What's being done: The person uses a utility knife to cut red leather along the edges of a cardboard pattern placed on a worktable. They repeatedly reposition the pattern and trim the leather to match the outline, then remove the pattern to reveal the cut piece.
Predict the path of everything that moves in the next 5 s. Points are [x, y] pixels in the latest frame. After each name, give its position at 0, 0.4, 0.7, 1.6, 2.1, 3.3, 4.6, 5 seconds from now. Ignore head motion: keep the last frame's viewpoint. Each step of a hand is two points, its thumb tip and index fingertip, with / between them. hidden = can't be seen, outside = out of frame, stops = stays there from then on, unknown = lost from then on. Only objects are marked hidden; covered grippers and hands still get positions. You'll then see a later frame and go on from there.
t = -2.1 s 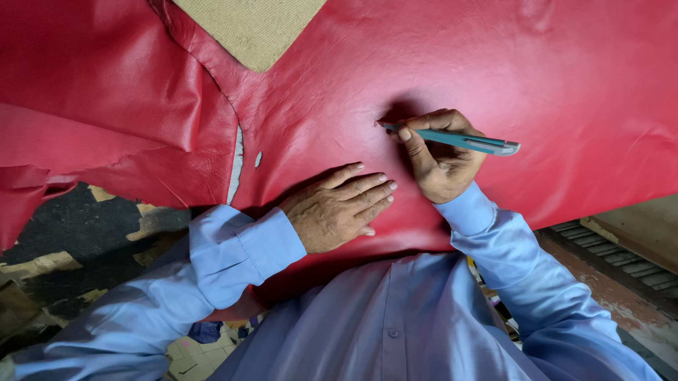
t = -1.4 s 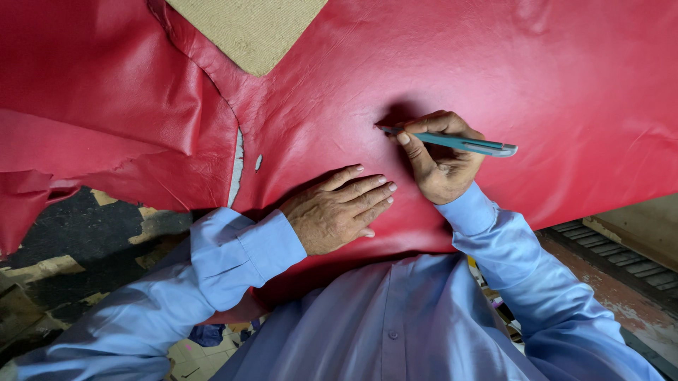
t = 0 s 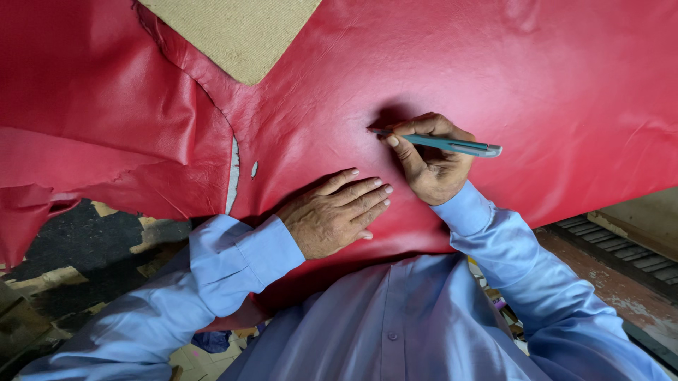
teal utility knife: [439, 143] [444, 143] [444, 141] [485, 125] [580, 140] outside outside outside
large cardboard pattern with white tip: [237, 30] [237, 30] [237, 30] [237, 30] [237, 30] [237, 30] hidden [569, 182]
red leather hide with ragged edge: [461, 101] [461, 101] [461, 101] [461, 101] [427, 100] [418, 68] [540, 168] [540, 168]
right hand: [394, 135]/[403, 131] [399, 134]/[407, 130] [397, 133]/[407, 130] [439, 108]/[450, 108] [531, 113]/[540, 120] [657, 27]/[665, 22] outside [662, 73]/[605, 57]

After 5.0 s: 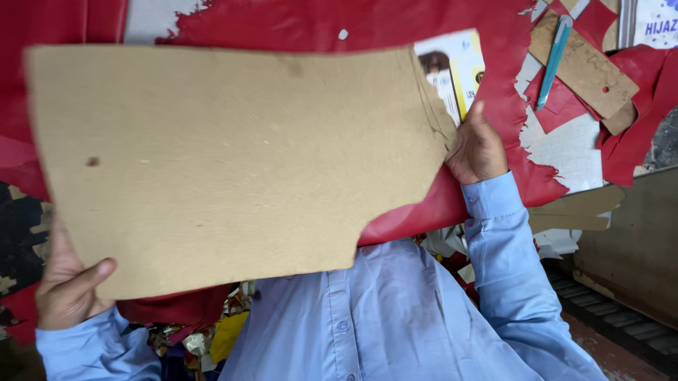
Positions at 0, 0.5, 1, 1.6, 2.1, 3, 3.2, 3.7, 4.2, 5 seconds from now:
large cardboard pattern with white tip: [249, 159] [269, 124] [272, 234] [276, 127] [280, 124] [267, 122] [262, 122] [253, 131] [225, 130] [136, 129]
folded red leather sheet: [48, 23] [48, 23] [48, 23] [48, 23] [48, 23] [48, 23] [48, 23] [48, 23] [48, 23] outside
left hand: [124, 263]/[73, 189] [150, 216]/[130, 179] [69, 220]/[63, 225] [136, 163]/[111, 145] [135, 167]/[115, 155] [107, 164]/[95, 156] [122, 164]/[100, 151] [132, 156]/[105, 141] [144, 155]/[100, 146] [103, 170]/[55, 166]
right hand: [475, 107]/[441, 99] [459, 82]/[495, 34] [595, 126]/[580, 105] [479, 95]/[482, 73] [539, 78]/[545, 59] [449, 128]/[465, 90] [447, 138]/[468, 91] [447, 140]/[469, 101] [229, 131]/[217, 112] [130, 103]/[137, 75]

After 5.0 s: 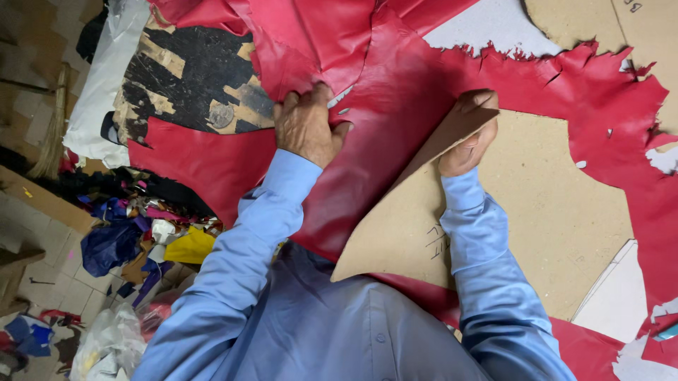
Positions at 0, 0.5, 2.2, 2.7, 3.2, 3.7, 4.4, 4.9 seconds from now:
large cardboard pattern with white tip: [519, 206] [513, 204] [526, 217] [490, 201] [487, 201] [493, 199] [485, 203] [495, 206]
folded red leather sheet: [302, 42] [300, 37] hidden hidden outside stops
left hand: [346, 128]/[326, 98] [362, 106]/[348, 80] unknown
right hand: [476, 147]/[463, 110] [477, 146]/[459, 112] [474, 115]/[485, 128] [406, 138]/[447, 96] [384, 139]/[402, 100] [501, 269]/[530, 242] [598, 334]/[659, 336] [597, 333]/outside

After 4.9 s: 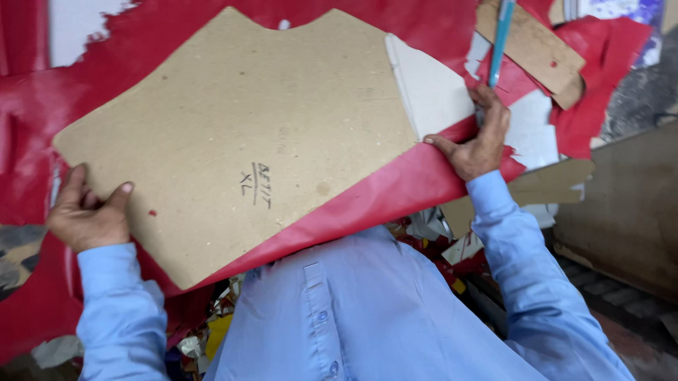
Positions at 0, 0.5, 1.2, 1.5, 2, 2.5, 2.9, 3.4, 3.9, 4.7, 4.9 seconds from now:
large cardboard pattern with white tip: [260, 132] [250, 133] [249, 125] [249, 125] [249, 125] [245, 125] [243, 108] stops
red leather hide with ragged edge: [371, 196] [371, 196] outside outside [347, 198] [347, 198] outside outside outside outside outside
left hand: [129, 190]/[83, 168] [132, 177]/[78, 156] [263, 148]/[291, 51] [254, 151]/[293, 47] [205, 253]/[191, 229] [158, 280]/[163, 266] [61, 119]/[20, 80] [91, 98]/[29, 39] [89, 75]/[44, 20] outside outside
right hand: [423, 143]/[475, 87] [427, 145]/[452, 106] outside outside [351, 88]/[350, 67] [402, 153]/[410, 132] outside outside outside outside outside

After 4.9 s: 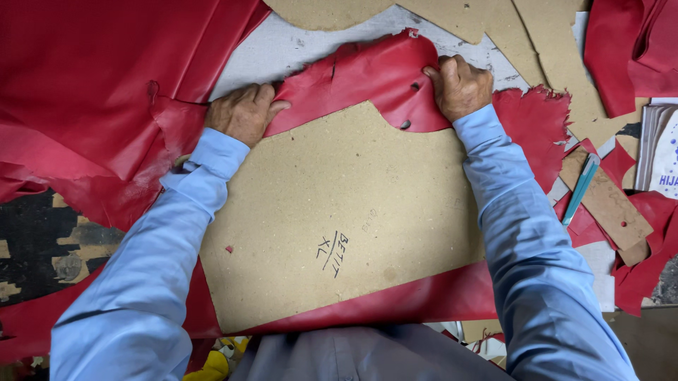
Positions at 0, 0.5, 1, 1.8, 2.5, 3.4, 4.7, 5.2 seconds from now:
red leather hide with ragged edge: [371, 76] [365, 74] [431, 98] [441, 300] [454, 302] [400, 290] [399, 294] [395, 286]
left hand: [289, 105]/[263, 96] [287, 101]/[262, 91] [384, 229]/[371, 178] [394, 241]/[386, 191] [486, 271]/[511, 250] [202, 242]/[199, 233] [171, 264]/[125, 252] [109, 282]/[62, 279]
right hand: [426, 69]/[445, 65] [415, 62]/[436, 56] [534, 134]/[575, 117] [602, 232]/[626, 233] [557, 276]/[575, 278] [526, 256]/[529, 244] [521, 243]/[524, 234] [522, 240]/[525, 232]

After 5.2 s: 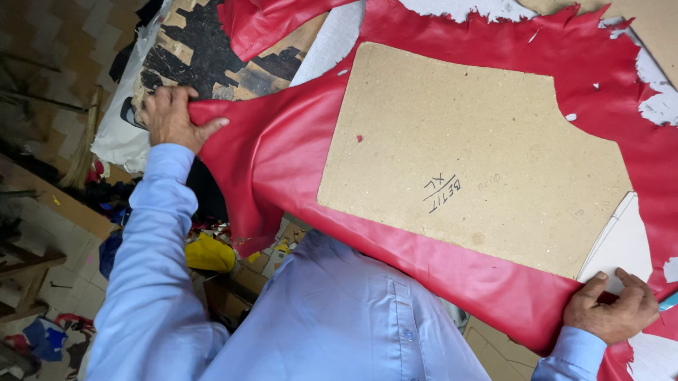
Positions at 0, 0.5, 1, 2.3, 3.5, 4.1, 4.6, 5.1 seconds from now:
teal utility knife: [670, 302] [670, 302] [670, 302] [670, 302] outside [677, 269] [664, 253] [655, 263]
large cardboard pattern with white tip: [482, 159] [482, 159] [482, 159] [478, 176] [458, 153] [477, 167] [463, 162] [455, 166]
left hand: [229, 123]/[196, 99] [204, 95]/[180, 71] [257, 65]/[243, 58] [330, 225]/[332, 180] [330, 207]/[326, 173] [325, 208]/[327, 165] [320, 216]/[317, 167] [319, 220]/[316, 169]
right hand: [601, 289]/[610, 284] [601, 295]/[614, 290] [599, 297]/[610, 292] [566, 292]/[623, 279] [669, 307]/outside [631, 290]/[655, 293] [651, 275]/[672, 279] [592, 270]/[623, 267]

